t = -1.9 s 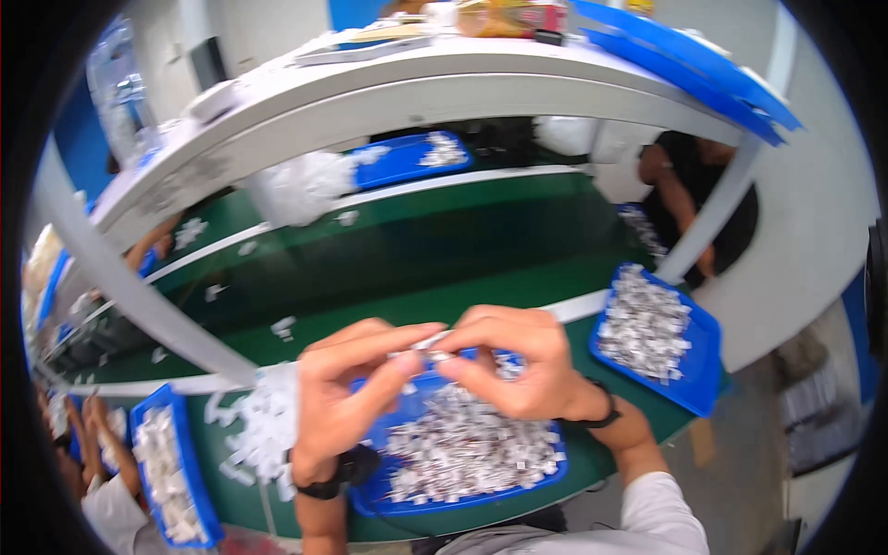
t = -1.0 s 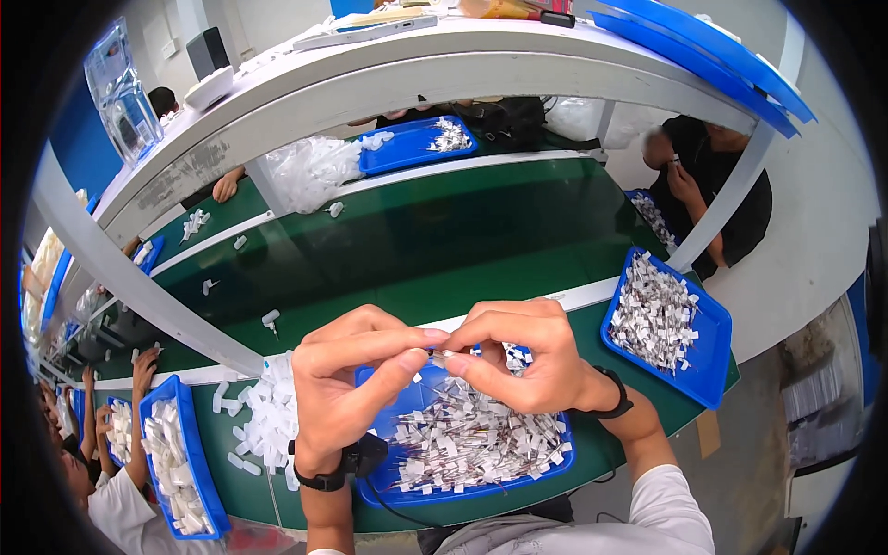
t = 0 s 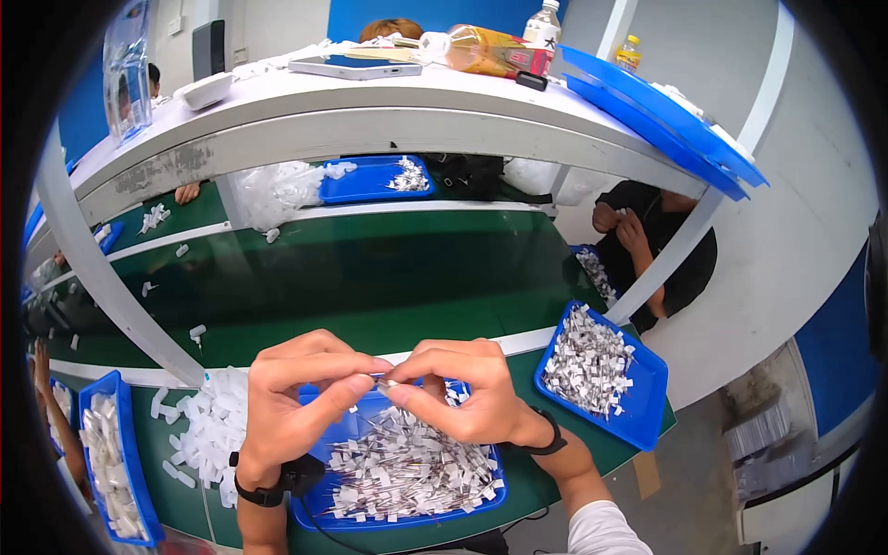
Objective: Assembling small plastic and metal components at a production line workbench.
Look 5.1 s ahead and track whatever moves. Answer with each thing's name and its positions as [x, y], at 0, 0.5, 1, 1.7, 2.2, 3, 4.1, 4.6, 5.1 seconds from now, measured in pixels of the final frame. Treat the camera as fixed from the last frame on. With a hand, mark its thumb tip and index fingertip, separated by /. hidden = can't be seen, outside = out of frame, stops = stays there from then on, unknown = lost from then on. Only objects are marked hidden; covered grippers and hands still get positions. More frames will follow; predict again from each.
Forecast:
small white connector with wires: [384, 382] [410, 370] [414, 367] [415, 372] [400, 359] [400, 349] [386, 360] [395, 363] [393, 367]
left hand: [362, 385]/[375, 362] [391, 380]/[403, 345] [394, 379]/[405, 342] [398, 378]/[412, 346] [384, 371]/[396, 336] [381, 364]/[392, 331] [362, 369]/[369, 330] [372, 377]/[381, 344] [371, 372]/[377, 356]
right hand: [395, 391]/[395, 383] [416, 375]/[412, 368] [419, 374]/[418, 365] [419, 378]/[419, 371] [409, 368]/[408, 359] [411, 363]/[410, 354] [400, 373]/[399, 361] [407, 371]/[409, 366] [401, 375]/[398, 357]

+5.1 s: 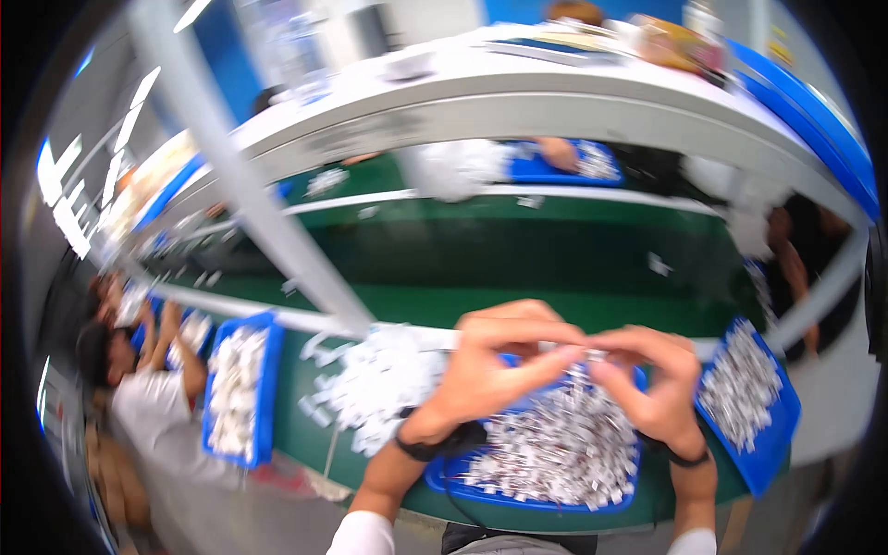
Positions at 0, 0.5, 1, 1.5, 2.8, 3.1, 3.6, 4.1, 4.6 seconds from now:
small white connector with wires: [594, 355] [623, 369] [685, 340] [691, 357] [634, 359] [643, 361] [645, 357] [626, 371] [612, 375]
translucent white plastic cap: hidden hidden [549, 264] [555, 298] [527, 308] [529, 318] [528, 302] [554, 335] [562, 336]
left hand: [573, 356]/[583, 341] [605, 358]/[611, 349] [552, 280]/[558, 258] [545, 308]/[556, 266] [529, 322]/[526, 282] [528, 324]/[525, 292] [511, 310]/[519, 288] [557, 354]/[549, 299] [564, 359]/[557, 304]
right hand: [598, 365]/[601, 346] [634, 361]/[629, 351] [685, 346]/[678, 332] [674, 370]/[688, 349] [628, 367]/[639, 355] [635, 367]/[646, 354] [635, 366]/[648, 350] [624, 379]/[633, 361] [617, 382]/[627, 369]

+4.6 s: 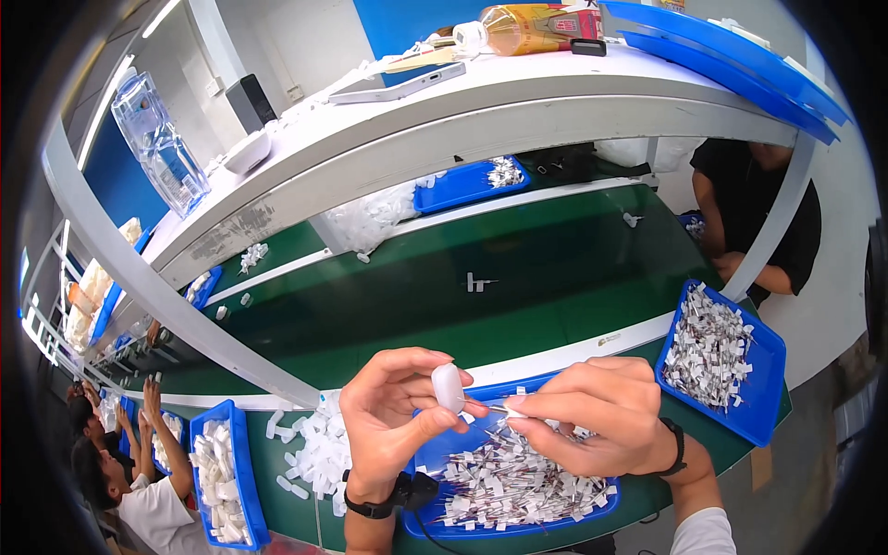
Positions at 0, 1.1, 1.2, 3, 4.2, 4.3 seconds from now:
small white connector with wires: [512, 412] [513, 408] [512, 409] [547, 375] [596, 326] [595, 328]
left hand: [456, 410]/[437, 356] [474, 412]/[449, 359] [474, 413]/[450, 359] [499, 375]/[492, 376] [421, 332]/[418, 299] [419, 331]/[418, 296]
right hand: [523, 416]/[524, 405] [524, 414]/[523, 404] [524, 415]/[524, 405] [558, 368]/[550, 357] [604, 333]/[593, 325] [603, 333]/[592, 326]

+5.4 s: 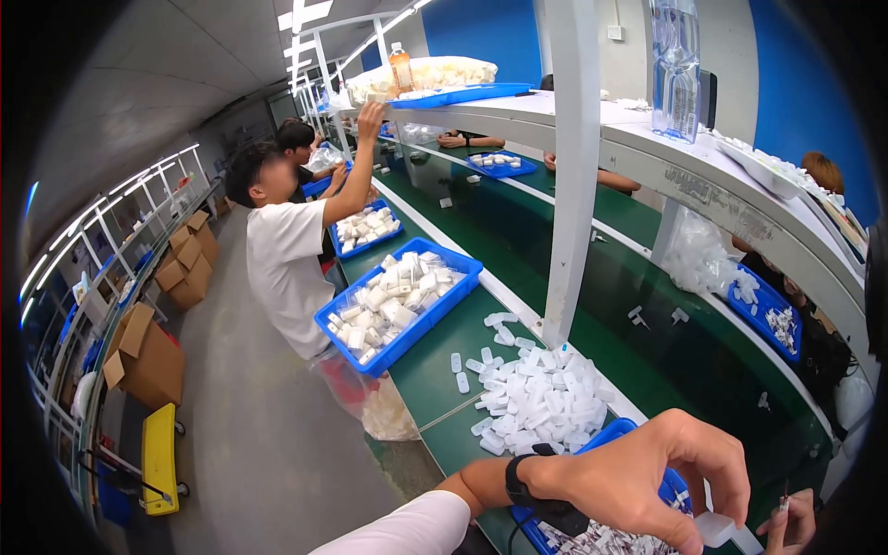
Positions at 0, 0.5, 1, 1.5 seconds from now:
small white connector with wires: [784, 501] [786, 494] [811, 487] hidden
translucent white plastic cap: [715, 529] [739, 474] [754, 442] [754, 438]
left hand: [698, 547]/[736, 512] [722, 494]/[751, 464] [738, 467]/[757, 428] [740, 464]/[760, 429]
right hand: [780, 507]/[779, 504] [784, 497]/[780, 496] [804, 489]/[799, 487] unknown

